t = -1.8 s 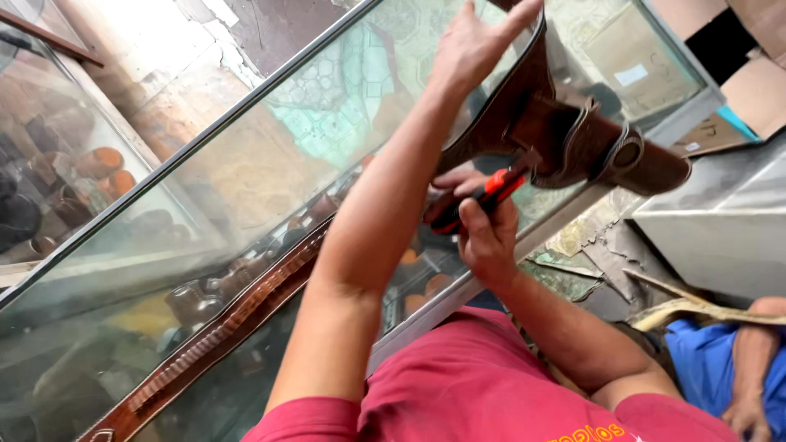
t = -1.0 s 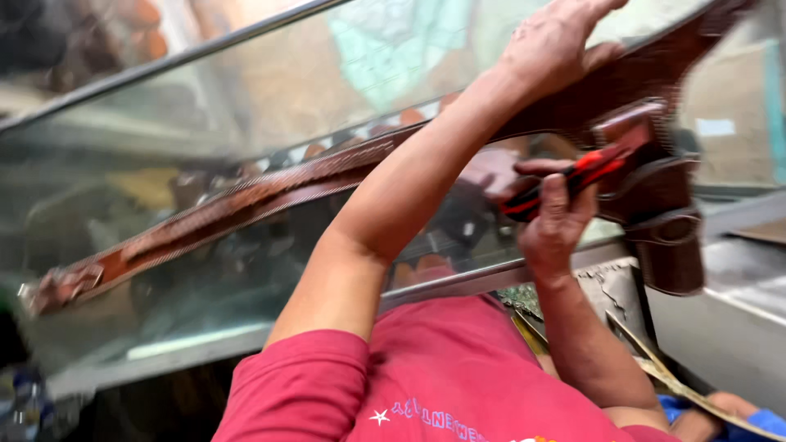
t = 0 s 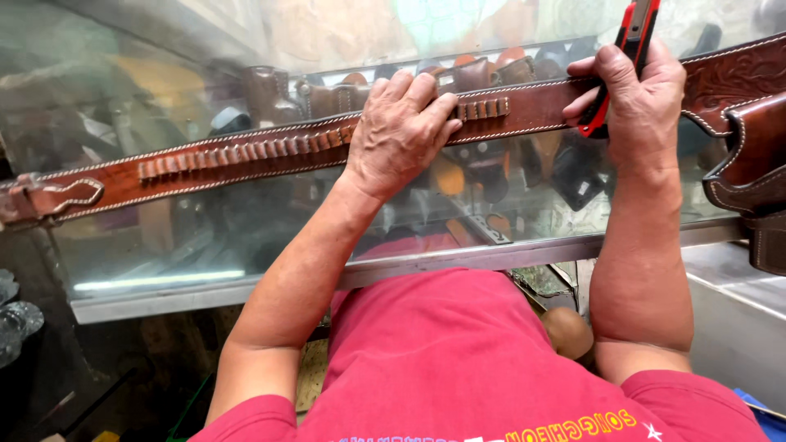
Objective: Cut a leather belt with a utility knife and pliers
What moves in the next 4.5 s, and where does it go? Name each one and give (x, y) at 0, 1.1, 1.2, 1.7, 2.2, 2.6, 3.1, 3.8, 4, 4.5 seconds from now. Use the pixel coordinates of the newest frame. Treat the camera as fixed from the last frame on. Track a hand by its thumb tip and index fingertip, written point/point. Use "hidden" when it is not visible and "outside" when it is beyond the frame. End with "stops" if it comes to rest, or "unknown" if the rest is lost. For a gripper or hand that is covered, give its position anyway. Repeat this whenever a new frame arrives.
brown leather cartridge belt with holster: (501, 110) (530, 102) stops
red and black utility knife: (624, 59) (635, 64) (635, 63) (635, 63) (638, 66) (638, 67) (646, 74) (573, 154) (566, 151) (556, 149)
left hand: (457, 120)/(443, 103) (506, 94)/(515, 100) (512, 96)/(516, 97) (498, 125)/(515, 103) (507, 132)/(511, 107) (516, 113)/(519, 106) (499, 111)/(527, 106) (508, 108)/(525, 109) stops
right hand: (601, 47)/(599, 62) (616, 47)/(611, 57) (616, 47)/(612, 55) (617, 47)/(612, 53) (619, 48)/(615, 54) (617, 49)/(615, 53) (650, 59)/(639, 60) (565, 164)/(581, 135) (558, 161)/(572, 132) (549, 159)/(560, 129)

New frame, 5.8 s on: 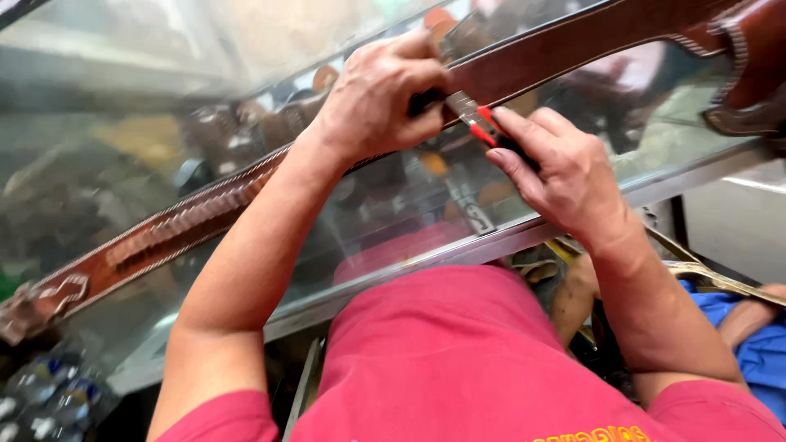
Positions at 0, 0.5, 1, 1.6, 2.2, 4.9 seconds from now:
red and black utility knife: (494, 133) (501, 120) (483, 142) (508, 106) (481, 146) hidden
left hand: (440, 103)/(444, 100) (427, 90)/(440, 91) (425, 89)/(445, 87) (425, 88)/(443, 91) (422, 90)/(444, 87) (426, 73)/(422, 96)
right hand: (493, 152)/(496, 109) (500, 135)/(494, 97) (482, 160)/(480, 123) (509, 124)/(498, 86) (476, 160)/(476, 124) unknown

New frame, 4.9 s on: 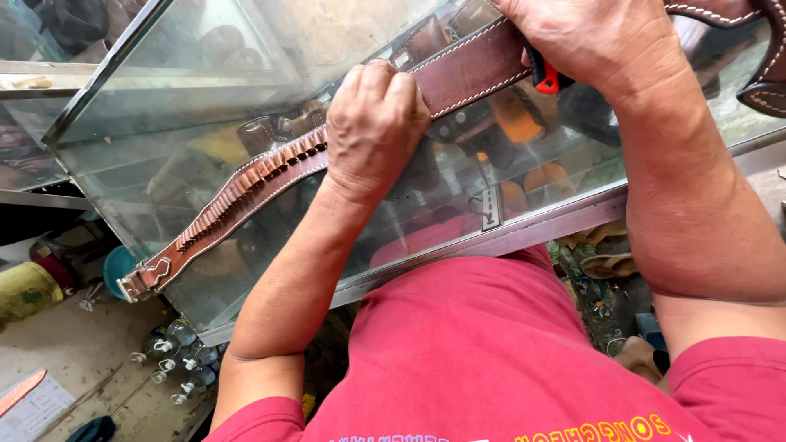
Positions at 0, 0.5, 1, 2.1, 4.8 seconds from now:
brown leather cartridge belt with holster: (427, 90) (421, 98) (418, 96) (415, 107) (407, 108)
red and black utility knife: hidden hidden (538, 37) (474, 112) (497, 55)
left hand: (401, 81)/(399, 104) (396, 94)/(391, 110) (403, 86)/(401, 92) (402, 100)/(403, 102) (396, 96)/(392, 103)

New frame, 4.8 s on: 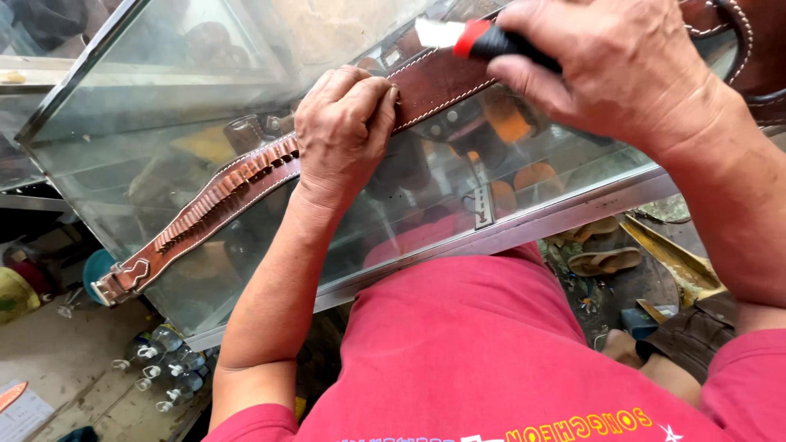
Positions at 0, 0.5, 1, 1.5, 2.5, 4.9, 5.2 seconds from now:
red and black utility knife: (494, 43) (466, 99) (462, 98) (457, 102) (454, 110) (510, 13) (464, 105)
left hand: (391, 85)/(387, 92) (392, 85)/(388, 92) (390, 84)/(387, 91) (392, 85)/(388, 92) (392, 92)/(392, 98) (372, 93)/(374, 97) (370, 95)/(375, 101)
right hand: (496, 61)/(504, 24) (461, 111)/(475, 80) (457, 110)/(465, 74) (457, 112)/(465, 81) (451, 117)/(462, 90) (494, 32)/outside (460, 115)/(472, 85)

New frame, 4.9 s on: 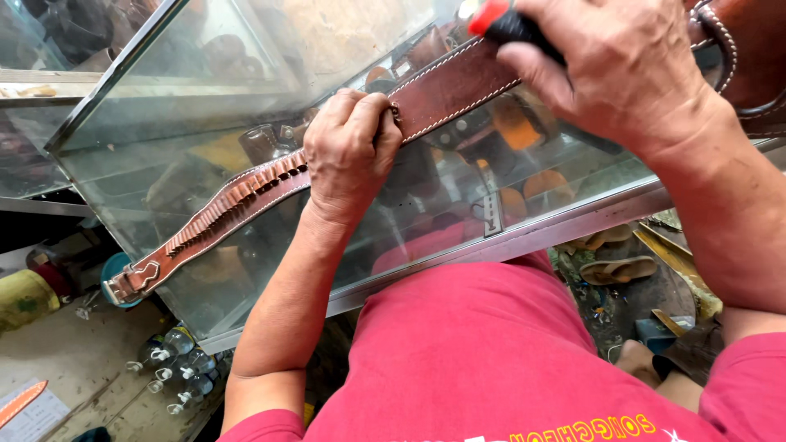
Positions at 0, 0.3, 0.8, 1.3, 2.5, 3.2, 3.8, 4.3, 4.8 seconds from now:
brown leather cartridge belt with holster: (404, 113) (402, 115) (399, 116) (400, 117) (396, 119) (394, 118) (400, 117) (399, 119) (391, 126)
red and black utility knife: (516, 29) (471, 118) (455, 118) (449, 117) (448, 114) (445, 115) (507, 7) (503, 18) (499, 40)
left hand: (382, 106)/(384, 110) (380, 108)/(384, 113) (381, 110)/(385, 113) (384, 111)/(386, 115) (379, 112)/(383, 115) (381, 113)/(383, 115) (392, 116)/(377, 124) (373, 113)/(373, 129) (376, 119)/(378, 121)
right hand: (500, 48)/(517, 6) (467, 128)/(479, 98) (455, 125)/(468, 104) (447, 127)/(464, 107) (451, 118)/(466, 102) (439, 122)/(451, 96) (499, 24)/outside (498, 37)/outside (491, 55)/(504, 9)

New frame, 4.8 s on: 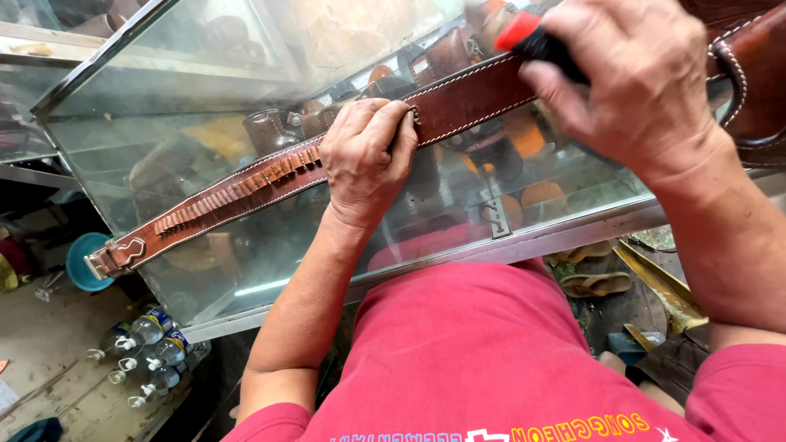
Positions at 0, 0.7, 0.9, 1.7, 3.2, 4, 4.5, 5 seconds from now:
brown leather cartridge belt with holster: (419, 119) (417, 116) (415, 113) (413, 116) (408, 133) (408, 137) (413, 124) (416, 122)
red and black utility knife: (538, 44) (467, 124) (465, 123) (528, 25) (520, 55) (522, 50) (549, 61) (515, 117)
left hand: (405, 110)/(406, 112) (407, 113)/(406, 109) (406, 114)/(405, 113) (392, 121)/(400, 121) (399, 148)/(395, 135) (386, 149)/(384, 150) (440, 132)/(397, 140) (403, 113)/(388, 145)
right hand: (527, 59)/(547, 14) (467, 127)/(472, 103) (458, 127)/(469, 101) (513, 31)/outside (503, 64)/(526, 37) (509, 60)/(526, 34) (552, 53)/(548, 34) (514, 148)/(520, 95)

